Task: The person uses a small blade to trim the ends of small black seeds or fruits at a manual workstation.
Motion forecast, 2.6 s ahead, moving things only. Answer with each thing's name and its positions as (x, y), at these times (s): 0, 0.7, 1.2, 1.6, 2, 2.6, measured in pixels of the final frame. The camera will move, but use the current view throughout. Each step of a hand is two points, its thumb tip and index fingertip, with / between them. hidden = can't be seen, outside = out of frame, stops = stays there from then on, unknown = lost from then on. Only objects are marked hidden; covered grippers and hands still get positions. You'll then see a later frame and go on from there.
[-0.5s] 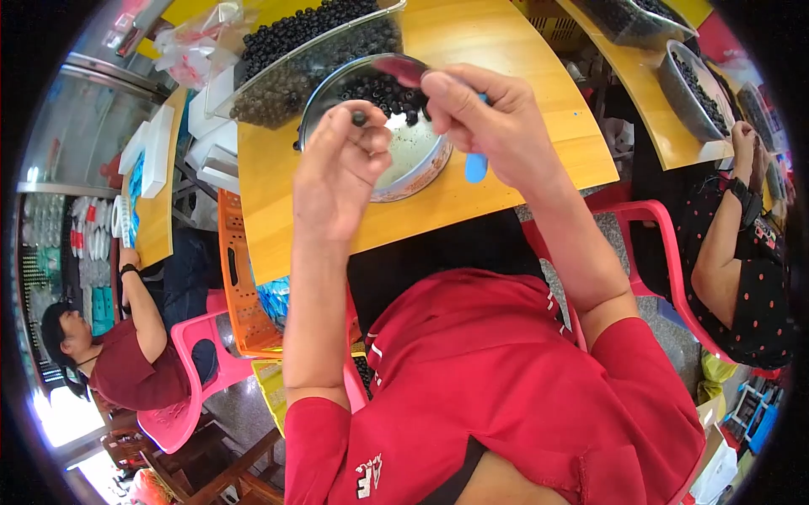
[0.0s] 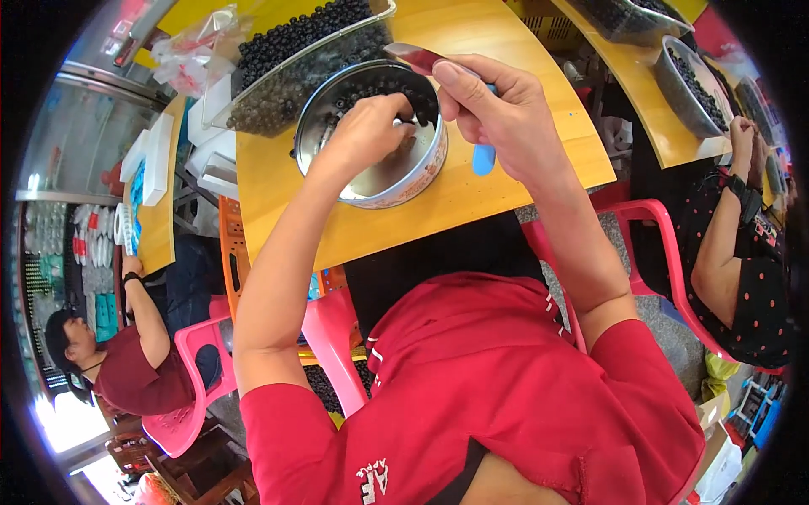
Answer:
small knife with blue handle: (460, 81) (449, 98) (445, 100) (443, 100) (441, 100) (433, 104)
small round black fruit: hidden (371, 105) (395, 116) (390, 119) (395, 124) (382, 125)
left hand: (406, 125)/(404, 116) (350, 104)/(378, 85) (392, 123)/(392, 102) (390, 130)/(392, 106) (394, 138)/(391, 115) (383, 135)/(383, 112)
right hand: (447, 70)/(427, 70) (420, 94)/(405, 83) (410, 107)/(400, 86) (409, 109)/(399, 86) (410, 114)/(396, 89) (416, 104)/(394, 85)

